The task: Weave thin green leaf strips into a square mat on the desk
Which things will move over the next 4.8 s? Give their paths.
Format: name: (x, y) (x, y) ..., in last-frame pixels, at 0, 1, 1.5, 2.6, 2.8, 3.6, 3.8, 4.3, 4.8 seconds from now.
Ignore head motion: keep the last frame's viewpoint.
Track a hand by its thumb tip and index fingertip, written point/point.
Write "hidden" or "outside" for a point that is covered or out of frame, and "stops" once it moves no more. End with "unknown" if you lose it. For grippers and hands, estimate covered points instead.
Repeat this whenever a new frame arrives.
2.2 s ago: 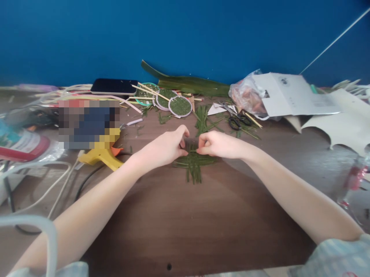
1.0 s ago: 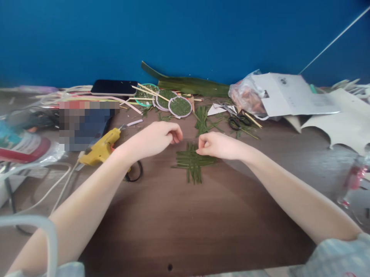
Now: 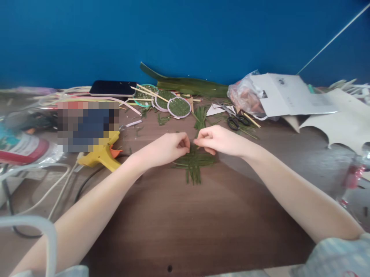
left hand: (188, 149)/(188, 150) (186, 149)/(184, 156) (185, 150)/(183, 156) (186, 150)/(183, 156) (186, 150)/(184, 155) (188, 151)/(187, 153) (186, 151)/(188, 153) stops
right hand: (196, 144)/(203, 150) (196, 151)/(194, 146) (193, 148)/(195, 148) (194, 152)/(195, 152) (195, 153)/(195, 153) (195, 156)/(195, 155) (193, 154)/(196, 151) (198, 150)/(199, 146) (198, 153)/(200, 150)

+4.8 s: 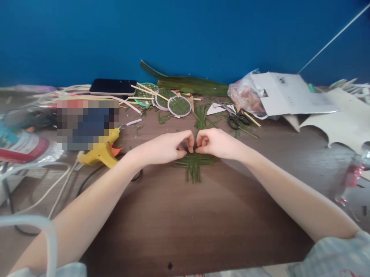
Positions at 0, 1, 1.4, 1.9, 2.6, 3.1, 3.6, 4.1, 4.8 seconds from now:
left hand: (183, 152)/(190, 150) (196, 147)/(191, 152) (192, 149)/(189, 153) (191, 149)/(189, 153) (190, 150)/(194, 151) (187, 157)/(194, 148) stops
right hand: (199, 152)/(200, 149) (196, 135)/(197, 136) (201, 148)/(197, 145) (199, 148)/(200, 147) (197, 145)/(200, 143) (202, 149)/(203, 147) (199, 156)/(200, 151) stops

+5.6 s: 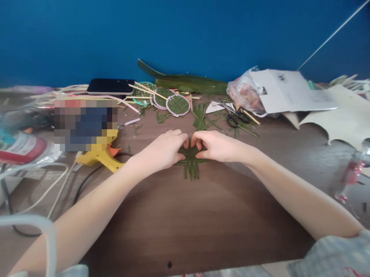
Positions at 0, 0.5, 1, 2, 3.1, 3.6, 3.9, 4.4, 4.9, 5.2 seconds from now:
thin green leaf strip: hidden hidden hidden hidden (210, 113) (192, 138) (190, 140) (192, 132) stops
left hand: (182, 154)/(184, 150) (182, 154)/(186, 151) (181, 154)/(185, 150) (184, 158)/(194, 165) (179, 140)/(184, 141) (187, 139)/(185, 144) (184, 141)/(182, 142) (182, 153)/(179, 142) (182, 153)/(178, 141) (183, 153)/(180, 144)
right hand: (199, 155)/(195, 149) (200, 153)/(198, 148) (200, 151)/(197, 149) (213, 127)/(209, 127) (217, 119)/(211, 114) (197, 140)/(192, 135) (195, 141)/(195, 142) (200, 134)/(200, 136) stops

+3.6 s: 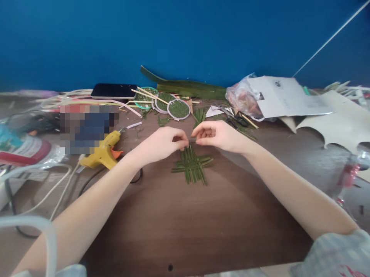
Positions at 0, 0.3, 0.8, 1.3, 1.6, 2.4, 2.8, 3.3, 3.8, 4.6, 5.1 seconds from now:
thin green leaf strip: (193, 141) (191, 143) (193, 135) (193, 135) (193, 136) (192, 149) (189, 152) (188, 153) stops
left hand: (188, 142)/(186, 147) (185, 144)/(183, 145) (183, 156)/(180, 145) (183, 155)/(179, 144) (184, 155)/(181, 147) (186, 153)/(182, 149) (182, 151)/(183, 144) (181, 150)/(183, 144) (181, 152)/(179, 147) (181, 156)/(178, 148) (182, 163)/(178, 150)
right hand: (197, 144)/(193, 138) (195, 144)/(196, 145) (200, 137)/(201, 139) (199, 138)/(201, 139) (199, 137)/(200, 139) (196, 148)/(197, 149) (192, 153)/(195, 154) (192, 155)/(196, 154) (193, 156)/(196, 156) stops

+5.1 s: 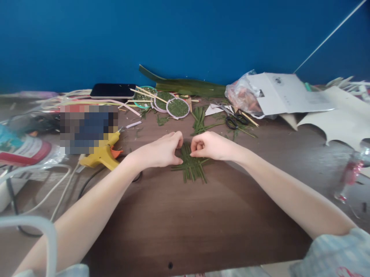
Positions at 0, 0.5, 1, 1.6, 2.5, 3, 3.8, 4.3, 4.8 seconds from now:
left hand: (181, 161)/(177, 149) (180, 160)/(179, 152) (179, 160)/(179, 156) (177, 155)/(186, 153) (189, 153)/(181, 155) (182, 152)/(178, 158) stops
right hand: (192, 156)/(195, 155) (193, 155)/(195, 154) (193, 156)/(195, 154) (193, 156)/(195, 155) (188, 145)/(186, 142) (191, 150)/(189, 147) stops

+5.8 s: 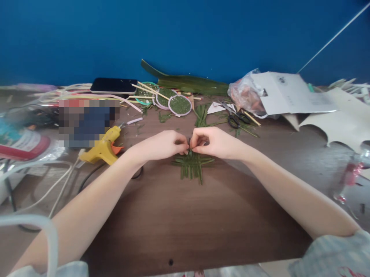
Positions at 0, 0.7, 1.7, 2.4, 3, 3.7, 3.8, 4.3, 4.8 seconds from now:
woven green leaf mat: (190, 162) (190, 162) (191, 161) (192, 162) (193, 162) (194, 156) stops
left hand: (188, 147)/(184, 155) (188, 151)/(183, 155) (186, 159)/(186, 151) (185, 158)/(187, 153) (185, 158)/(188, 155) (188, 153)/(187, 148) (189, 154)/(188, 149) (190, 158)/(189, 150) (190, 157)/(189, 149)
right hand: (197, 150)/(195, 149) (190, 147)/(195, 146) (198, 155)/(198, 154) (207, 157)/(207, 155) (201, 159)/(206, 151) (203, 147)/(197, 150) stops

